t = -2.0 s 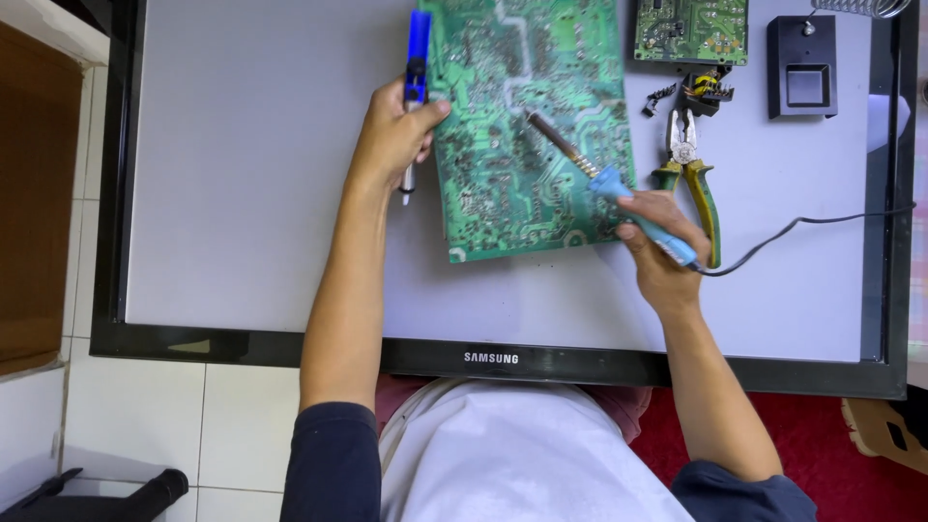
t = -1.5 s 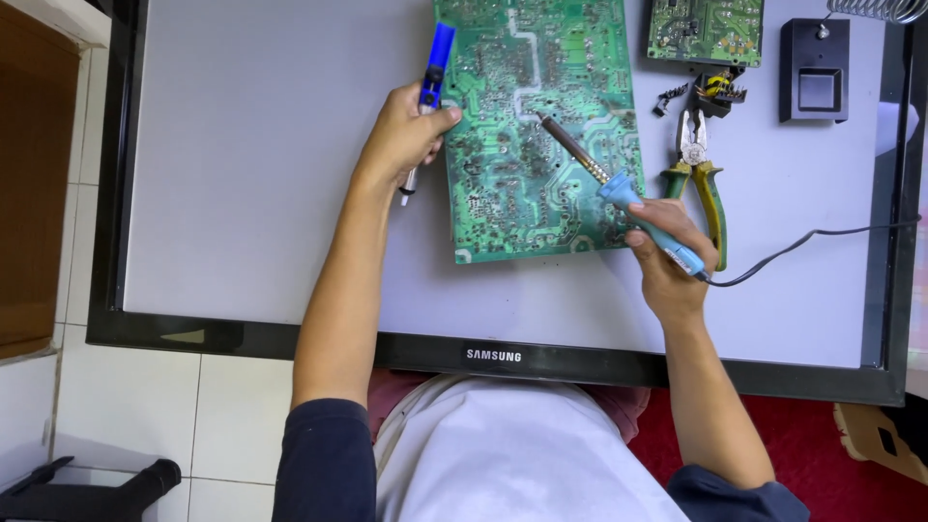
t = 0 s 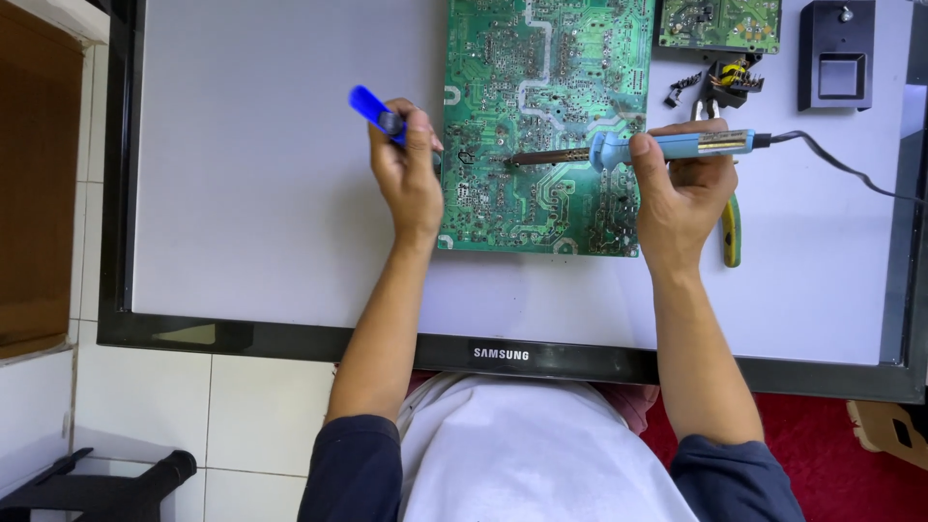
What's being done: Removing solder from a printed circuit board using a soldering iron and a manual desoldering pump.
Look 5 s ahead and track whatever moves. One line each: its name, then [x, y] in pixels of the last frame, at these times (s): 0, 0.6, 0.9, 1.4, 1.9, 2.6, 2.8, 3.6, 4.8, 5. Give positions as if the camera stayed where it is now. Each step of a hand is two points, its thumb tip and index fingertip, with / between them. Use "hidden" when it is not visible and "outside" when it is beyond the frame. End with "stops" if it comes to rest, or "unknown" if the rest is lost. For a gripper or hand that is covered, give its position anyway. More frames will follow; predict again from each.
light blue soldering iron: [624, 151] [608, 167] [605, 165] [606, 169] [612, 181] [614, 172] [606, 174] [611, 167] stops
blue and silver desoldering pump: [394, 128] [378, 133] [377, 134] [386, 133] [395, 160] [389, 158] stops
left hand: [416, 118]/[417, 114] [398, 121]/[406, 124] [397, 121]/[405, 125] [405, 120]/[409, 126] [414, 147]/[415, 150] [411, 145]/[414, 149] stops
right hand: [637, 136]/[654, 136] [634, 150]/[640, 152] [627, 151]/[632, 152] [632, 155]/[633, 153] [636, 168]/[648, 163] [642, 160]/[649, 159] [638, 158]/[645, 158] [644, 150]/[654, 152] stops

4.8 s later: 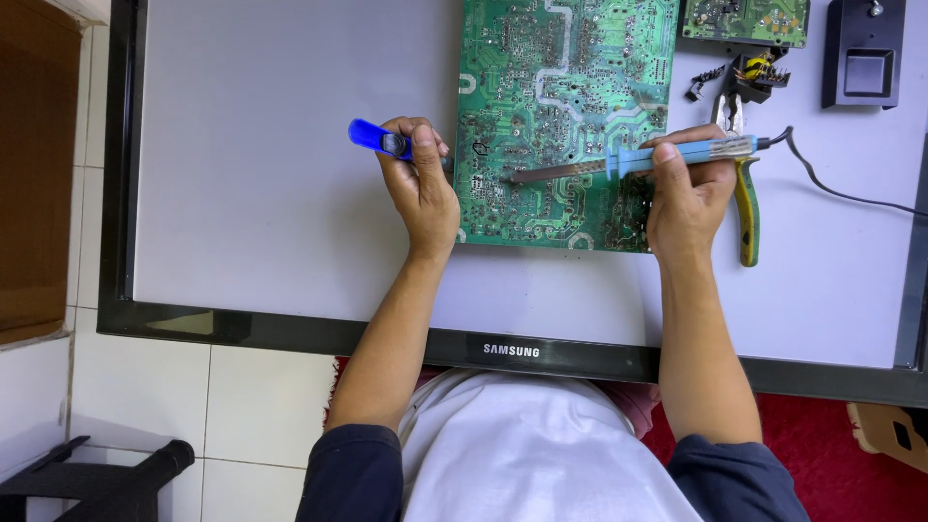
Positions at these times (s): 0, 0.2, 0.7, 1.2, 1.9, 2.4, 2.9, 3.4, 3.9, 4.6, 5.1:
light blue soldering iron: [632, 162] [627, 161] [634, 166] [630, 165] [641, 161] [650, 158] [648, 158] [641, 163] [630, 171] [628, 161] [694, 147]
blue and silver desoldering pump: [399, 146] [400, 146] [342, 144] [416, 114] [456, 136] [470, 148] [418, 143] [440, 148] [451, 144] [446, 129] [420, 128]
left hand: [421, 132]/[426, 138] [423, 133]/[426, 136] [259, 153]/[366, 152] [452, 106]/[443, 99] [491, 134]/[482, 122] [507, 147]/[500, 136] [373, 137]/[439, 145] [438, 134]/[471, 164] [437, 137]/[469, 137] [432, 119]/[466, 126] [400, 116]/[431, 123]
right hand: [668, 143]/[673, 146] [661, 144]/[669, 147] [670, 144]/[676, 148] [664, 149]/[667, 150] [679, 144]/[684, 146] [689, 141]/[693, 144] [689, 139]/[692, 142] [681, 149]/[682, 149] [658, 165]/[665, 161] [639, 153]/[655, 146] [718, 147]/[735, 145]

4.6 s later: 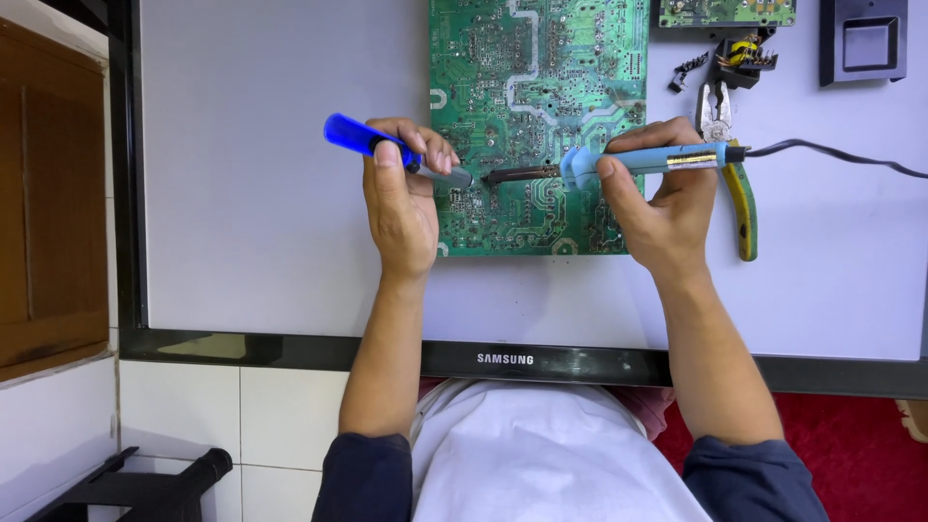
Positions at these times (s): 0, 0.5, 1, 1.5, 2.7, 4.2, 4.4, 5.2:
light blue soldering iron: [594, 167] [663, 147] [625, 156] [582, 166] [548, 175] [629, 173] [636, 158] [585, 152]
blue and silver desoldering pump: [399, 155] [375, 155] [338, 164] [323, 165] [366, 157] [435, 139] [430, 128] [380, 159]
left hand: [382, 147]/[420, 149] [353, 147]/[388, 149] [307, 157]/[347, 157] [293, 158]/[331, 155] [341, 145]/[376, 149] [454, 148]/[463, 139] [449, 127]/[460, 126] [355, 140]/[402, 165]
right hand: [604, 159]/[622, 150] [686, 147]/[705, 142] unknown

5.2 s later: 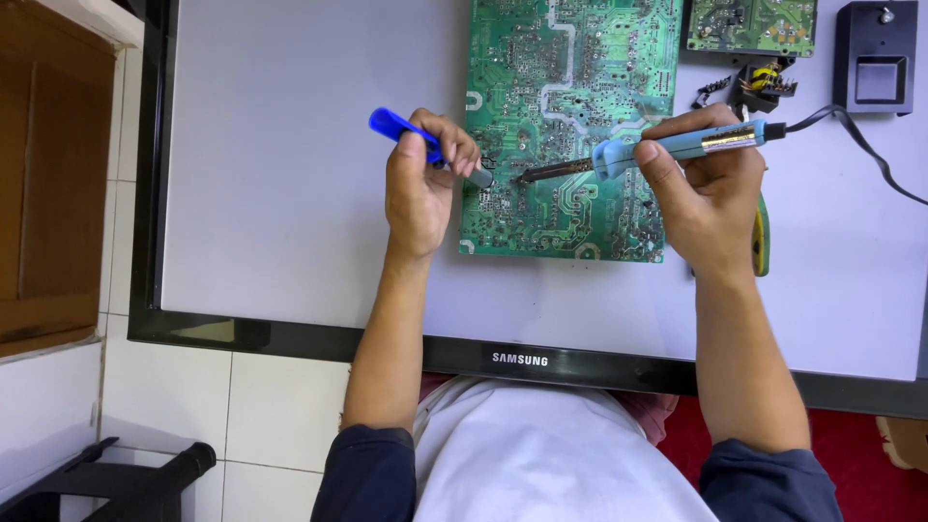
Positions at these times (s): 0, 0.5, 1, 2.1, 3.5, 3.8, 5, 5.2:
light blue soldering iron: [624, 157] [620, 157] [594, 175] [645, 143] [637, 158] [635, 159] [593, 108] [636, 127]
blue and silver desoldering pump: [429, 149] [415, 143] [420, 145] [470, 142] [428, 171] [463, 154] [418, 159] [416, 157]
left hand: [409, 129]/[448, 157] [398, 130]/[429, 139] [405, 132]/[434, 141] [462, 127]/[484, 137] [375, 156]/[447, 198] [471, 149]/[490, 165] [409, 147]/[439, 164] [408, 146]/[440, 162]
right hand: [641, 141]/[651, 133] [631, 148]/[646, 140] [594, 191]/[596, 173] [668, 123]/[679, 131] [657, 142]/[666, 140] [659, 140]/[669, 144] [587, 65]/[612, 85] [652, 86]/[664, 101]

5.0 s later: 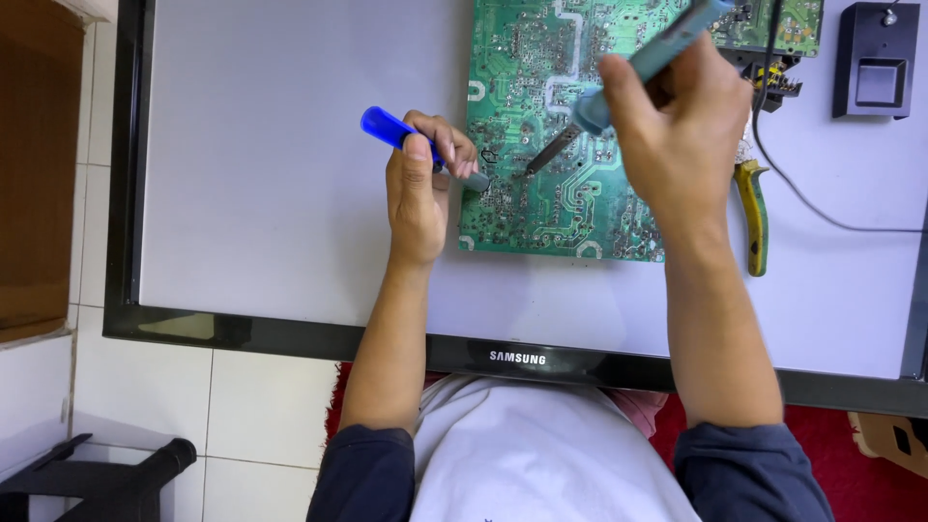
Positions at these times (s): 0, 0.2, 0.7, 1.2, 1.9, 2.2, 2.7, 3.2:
light blue soldering iron: [609, 103] [650, 125] [606, 133] [583, 136] [640, 192] [636, 213] [636, 213] [618, 211]
right hand: [605, 58]/[630, 80] [669, 82]/[679, 99] [601, 128]/[611, 117] [578, 118]/[592, 126] [665, 179]/[676, 192] [665, 195]/[681, 231] [666, 191]/[680, 229] [648, 183]/[654, 225]

